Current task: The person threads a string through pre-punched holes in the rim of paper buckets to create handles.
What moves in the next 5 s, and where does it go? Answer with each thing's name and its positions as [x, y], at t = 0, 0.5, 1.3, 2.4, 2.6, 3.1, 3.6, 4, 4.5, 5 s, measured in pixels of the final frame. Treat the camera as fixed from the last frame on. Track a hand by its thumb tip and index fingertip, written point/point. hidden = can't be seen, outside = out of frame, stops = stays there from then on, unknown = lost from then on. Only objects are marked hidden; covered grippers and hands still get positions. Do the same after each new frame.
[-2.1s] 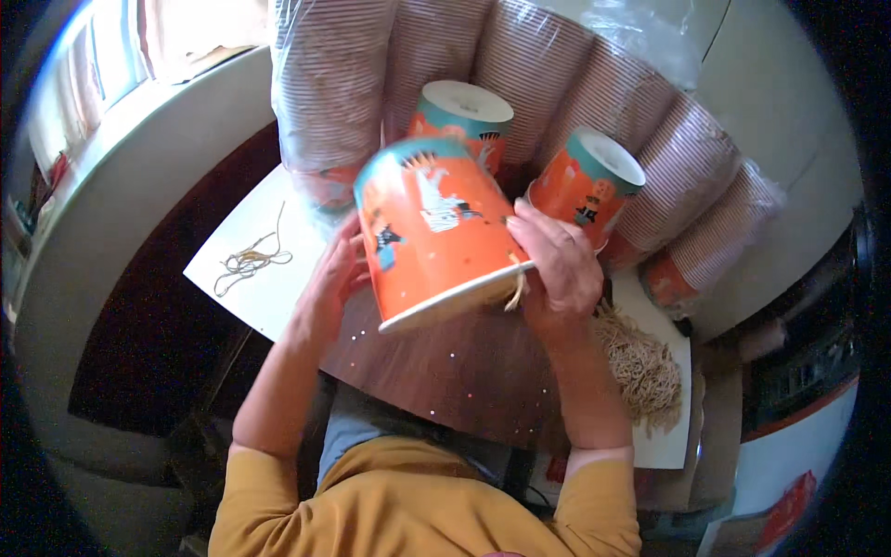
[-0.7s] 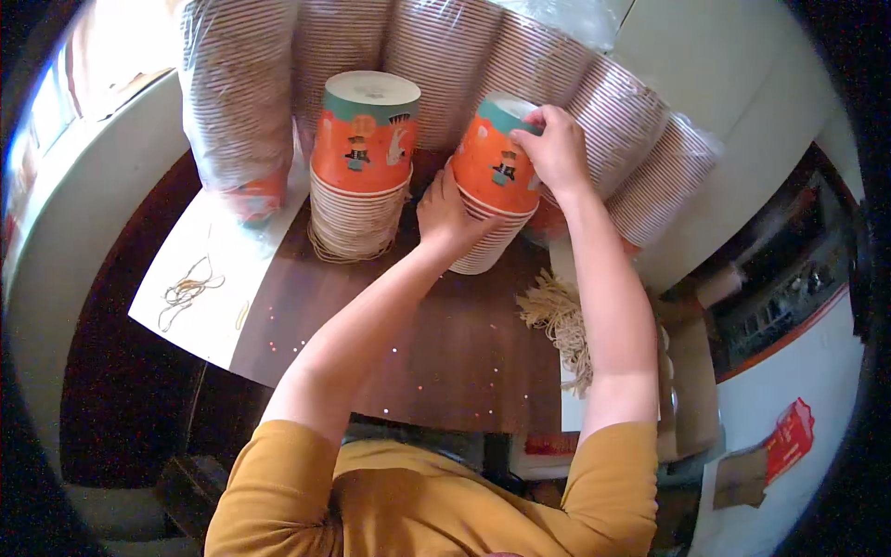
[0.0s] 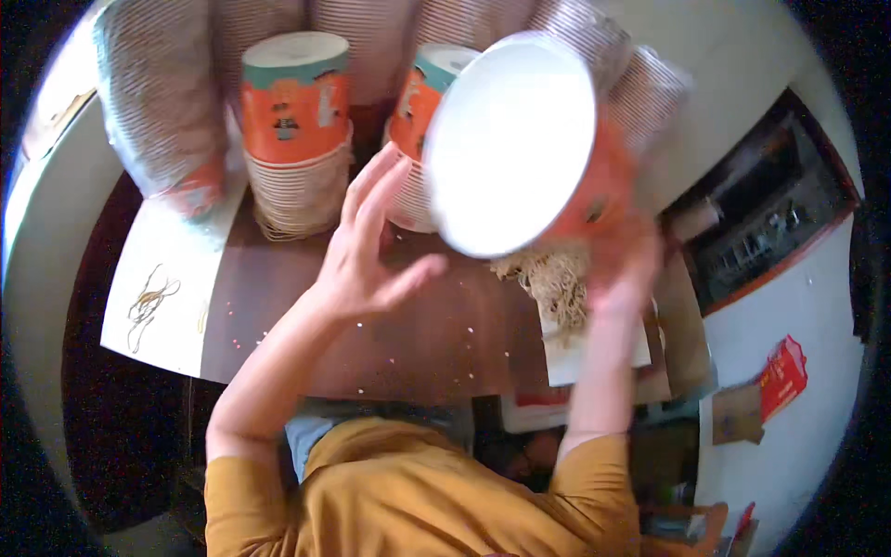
orange paper bucket: [529, 150] [365, 281] [372, 288] [372, 288] [372, 288] [368, 280] [370, 277] [370, 276] [369, 271] [375, 285]
beige twine string: hidden hidden [455, 225] [358, 274] [378, 320] [373, 326] [367, 334] [374, 324] [379, 315] [370, 340]
left hand: [438, 260]/[410, 168] [329, 349]/[328, 335] [418, 269]/[416, 229] [350, 293]/[346, 275] [341, 347]/[335, 321] [365, 357]/[342, 346] [370, 350]/[350, 341] [370, 347]/[351, 340] [362, 344]/[340, 322] [343, 361]/[338, 341]
right hand: [623, 208]/[615, 205] [541, 249]/[546, 253] [486, 225]/[482, 231] [366, 273]/[363, 269] [384, 313]/[385, 311] [374, 323]/[379, 321] [372, 337]/[378, 334] [373, 322]/[378, 322] [380, 312]/[383, 311] [374, 335]/[379, 335]

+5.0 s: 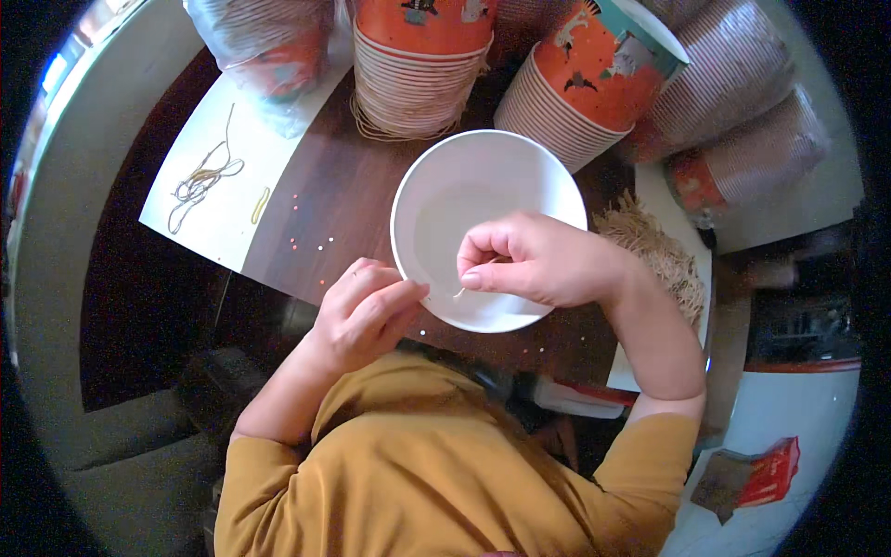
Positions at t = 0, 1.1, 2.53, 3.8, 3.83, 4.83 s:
orange paper bucket: [484, 227] [490, 235] [488, 195] [499, 228] [499, 228] [501, 219]
beige twine string: [461, 291] [427, 293] [445, 281] [459, 298] stops
left hand: [418, 302]/[424, 283] [422, 314]/[421, 298] [420, 314]/[422, 323] [440, 324]/[453, 310] [441, 323]/[454, 310] [438, 312]/[440, 304]
right hand: [468, 288]/[472, 287] [436, 289]/[438, 286] [486, 276]/[494, 237] [488, 315]/[483, 302] [485, 305]/[476, 287] [468, 317]/[478, 313]

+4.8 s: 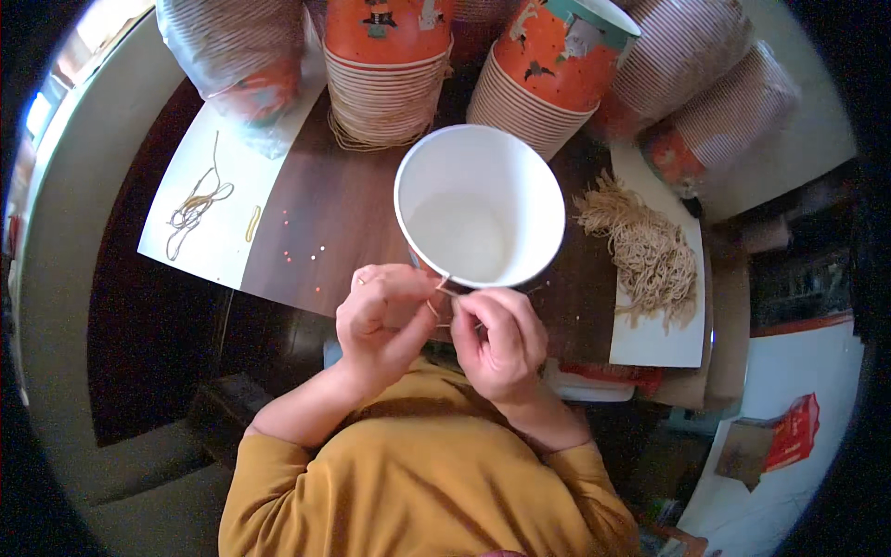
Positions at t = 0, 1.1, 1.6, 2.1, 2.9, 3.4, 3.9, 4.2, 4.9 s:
orange paper bucket: [477, 207] [374, 182] [371, 182] [357, 185] [351, 186] [347, 192] [353, 186] [344, 194] [331, 178]
beige twine string: [445, 291] [385, 272] [383, 270] [376, 274] [381, 275] [387, 273] [381, 268] [378, 281] [363, 271]
left hand: [431, 304]/[430, 295] [376, 272]/[370, 268] [378, 268]/[370, 269] [376, 272]/[364, 273] [372, 283]/[368, 277] [378, 288]/[374, 276] [388, 294]/[383, 282] [367, 299]/[364, 296] [360, 291]/[357, 271]
right hand: [459, 305]/[467, 298] [413, 265]/[395, 254] [404, 270]/[397, 263] [394, 277]/[386, 262] [394, 261]/[376, 258] [397, 271]/[383, 264] [395, 264]/[376, 260] [400, 247]/[385, 255] [383, 291]/[372, 263]

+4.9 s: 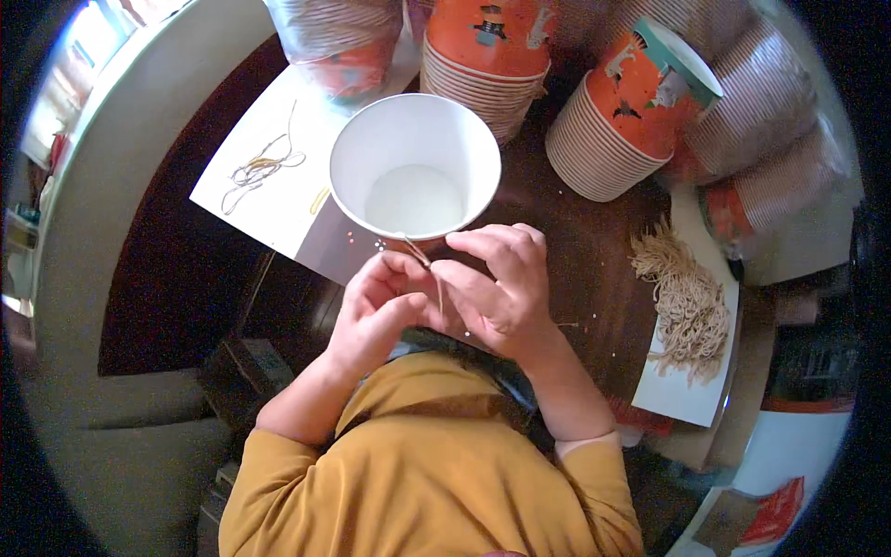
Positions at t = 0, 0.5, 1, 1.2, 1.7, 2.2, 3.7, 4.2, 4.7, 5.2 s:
orange paper bucket: [415, 171] [409, 179] [416, 204] [424, 220] [449, 244] [526, 272] stops
beige twine string: [429, 267] [409, 294] [447, 337] [479, 331] [528, 347] [510, 306] [502, 244] [504, 251] [498, 251] [557, 295]
left hand: [421, 286]/[421, 266] [430, 328]/[446, 338] [438, 411]/[427, 410] [447, 398]/[439, 404] [426, 407]/[423, 406] [504, 252]/[480, 261] [443, 234]/[438, 225] [494, 272]/[493, 253] [479, 260]/[481, 247] [451, 245]/[429, 237]
right hand: [445, 291]/[442, 262] [438, 295]/[422, 272] [463, 297]/[454, 289] [518, 286]/[510, 273] [615, 277]/[598, 266] [587, 309]/[556, 105] [508, 240]/[506, 236] [509, 253]/[501, 245] [513, 251]/[515, 244] [521, 397]/[524, 384]

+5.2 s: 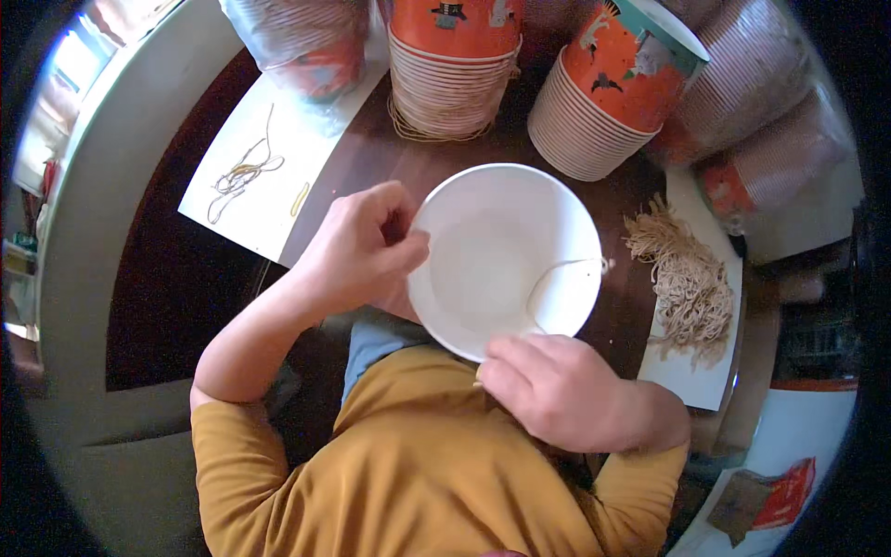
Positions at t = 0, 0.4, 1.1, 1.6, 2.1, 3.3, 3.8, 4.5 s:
orange paper bucket: [504, 262] [489, 233] [501, 226] [510, 243] [499, 255] [503, 251] [507, 253] [511, 228]
beige twine string: [539, 284] [524, 277] [477, 271] [494, 281] [478, 292] [488, 287] [451, 290] [566, 270]
left hand: [424, 239]/[403, 232] [389, 230]/[375, 238] [465, 297]/[456, 257] [443, 273]/[453, 271] [420, 249]/[428, 248] [415, 246]/[423, 245] [422, 240]/[423, 244] [426, 256]/[427, 231]
right hand: [505, 392]/[507, 379] [534, 344]/[532, 327] [508, 347]/[508, 327] [507, 365]/[501, 348] [476, 380]/[474, 365] [473, 374]/[473, 357] [453, 377]/[452, 363] [548, 332]/[558, 323]

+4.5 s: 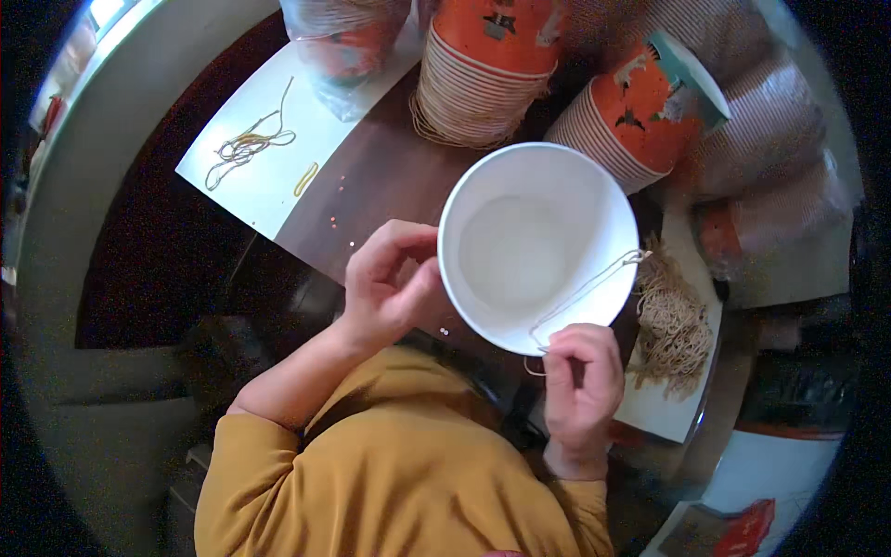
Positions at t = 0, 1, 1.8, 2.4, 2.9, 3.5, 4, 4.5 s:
orange paper bucket: [536, 248] [536, 257] [527, 255] [530, 255] [525, 256] [528, 264] [536, 300] [524, 297]
beige twine string: [575, 297] [563, 276] [558, 281] [577, 222] [575, 221] [584, 232] [460, 300] [454, 315]
left hand: [440, 259]/[446, 234] [485, 262]/[482, 229] [445, 281]/[465, 234] [469, 311]/[460, 289] [474, 304]/[461, 285] [472, 304]/[467, 293] [449, 293]/[450, 300] [435, 307]/[436, 309]
right hand: [547, 353]/[559, 346] [590, 333]/[595, 332] [606, 339]/[611, 337] [500, 293]/[500, 292] [490, 289]/[489, 289] [490, 295]/[489, 292] [491, 329]/[472, 293] [478, 339]/[470, 331]

